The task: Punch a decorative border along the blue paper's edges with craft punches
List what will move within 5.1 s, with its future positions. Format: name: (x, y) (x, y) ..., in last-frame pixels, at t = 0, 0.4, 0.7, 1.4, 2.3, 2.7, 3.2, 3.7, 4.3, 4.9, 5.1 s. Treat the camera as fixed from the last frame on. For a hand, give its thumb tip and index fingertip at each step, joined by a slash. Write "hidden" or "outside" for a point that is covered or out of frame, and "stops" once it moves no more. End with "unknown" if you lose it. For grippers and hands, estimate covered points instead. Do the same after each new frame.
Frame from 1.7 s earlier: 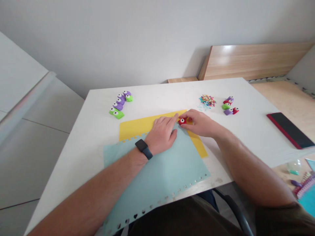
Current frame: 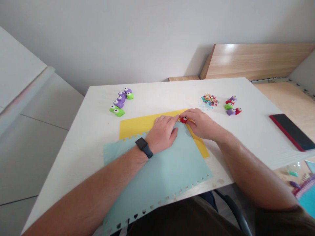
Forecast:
left hand: (177, 129)/(180, 118) (176, 129)/(180, 118) (176, 129)/(180, 118) (177, 129)/(180, 118) (176, 127)/(180, 122) (178, 127)/(179, 127) (178, 127)/(179, 128) (178, 127)/(179, 128) (181, 130)/(182, 130) stops
right hand: (188, 120)/(179, 119) (188, 120)/(179, 119) (189, 120)/(178, 119) (187, 121)/(179, 118) (189, 116)/(184, 113) (188, 115)/(184, 112) (186, 126)/(187, 128) (187, 126)/(189, 128) (185, 127)/(187, 130) stops

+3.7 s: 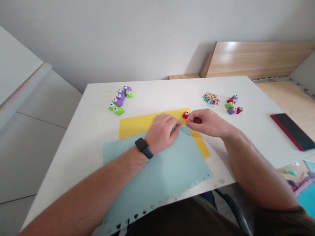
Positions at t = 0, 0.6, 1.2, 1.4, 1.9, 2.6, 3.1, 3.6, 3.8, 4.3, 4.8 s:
right hand: (187, 125)/(189, 127) (185, 126)/(188, 129) (184, 127)/(186, 129) (184, 127)/(187, 129) (184, 126)/(189, 128) (182, 122)/(189, 126) (181, 123)/(184, 127) (181, 123)/(183, 126) stops

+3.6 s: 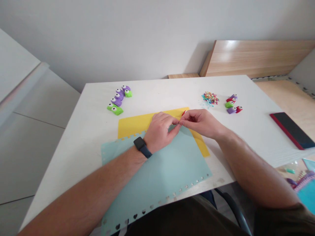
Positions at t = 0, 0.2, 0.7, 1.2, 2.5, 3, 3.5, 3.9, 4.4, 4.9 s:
left hand: (180, 125)/(177, 126) (180, 125)/(178, 126) (181, 125)/(179, 126) (180, 124)/(177, 127) (178, 127)/(178, 127) (170, 130)/(175, 129) (170, 129)/(175, 129) (170, 129)/(175, 129) (170, 127)/(175, 127) (171, 126)/(176, 125)
right hand: (180, 122)/(183, 125) (180, 123)/(183, 125) (180, 122)/(183, 124) (179, 123)/(181, 125) (210, 101)/(210, 103) (182, 122)/(177, 119) (186, 124)/(182, 125) (189, 125)/(186, 127) (198, 112)/(196, 115) (210, 102)/(208, 102)

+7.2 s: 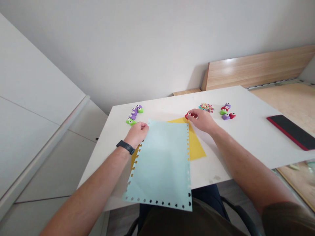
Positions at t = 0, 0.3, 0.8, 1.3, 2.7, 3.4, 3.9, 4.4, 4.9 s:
light blue paper sheet: (163, 157) (170, 158) (170, 158) (171, 158) (171, 158) (171, 158) (173, 159) (159, 162) (153, 169)
red craft punch: (188, 116) (209, 110) hidden hidden (214, 115) stops
green craft punch: (133, 123) (133, 123) (133, 123) hidden (158, 129) (167, 133) (167, 132) (176, 117) (174, 127)
left hand: (149, 126)/(149, 128) (150, 130)/(148, 129) (151, 131)/(151, 130) (140, 126)/(139, 124) (159, 133)/(155, 124) (160, 139)/(154, 124) (155, 136)/(151, 128) (153, 125)/(149, 132) (163, 133)/(158, 139)
right hand: (188, 116)/(188, 116) (208, 109)/(208, 108) (214, 112)/(214, 109) (196, 114)/(196, 112) (173, 131)/(171, 123) (166, 133)/(166, 132) (170, 130)/(167, 131) (176, 119)/(176, 118) (172, 128)/(172, 128)

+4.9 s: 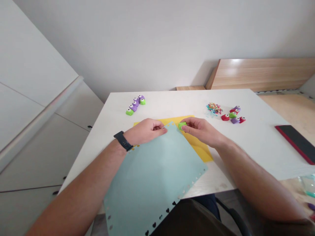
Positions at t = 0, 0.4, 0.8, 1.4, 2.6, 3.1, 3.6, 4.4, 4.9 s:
light blue paper sheet: (155, 170) (154, 175) (156, 176) stops

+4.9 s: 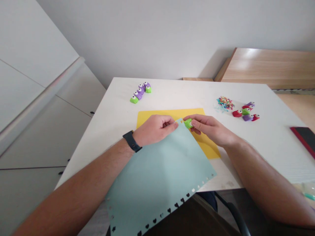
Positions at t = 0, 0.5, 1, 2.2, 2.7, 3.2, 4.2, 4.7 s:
green craft punch: (188, 123) (188, 123) (188, 123) (186, 126) stops
left hand: (179, 125)/(172, 132) (179, 125)/(172, 132) (179, 125)/(172, 132) (180, 126)/(175, 132) (182, 127)/(176, 133) (185, 132)/(178, 131) (190, 137)/(184, 132) (189, 137)/(183, 128)
right hand: (190, 122)/(183, 122) (189, 123)/(184, 122) (190, 122)/(184, 123) (184, 130)/(182, 125) (183, 132)/(181, 128) (182, 133)/(181, 131) (184, 133)/(181, 131) (184, 132)/(182, 128)

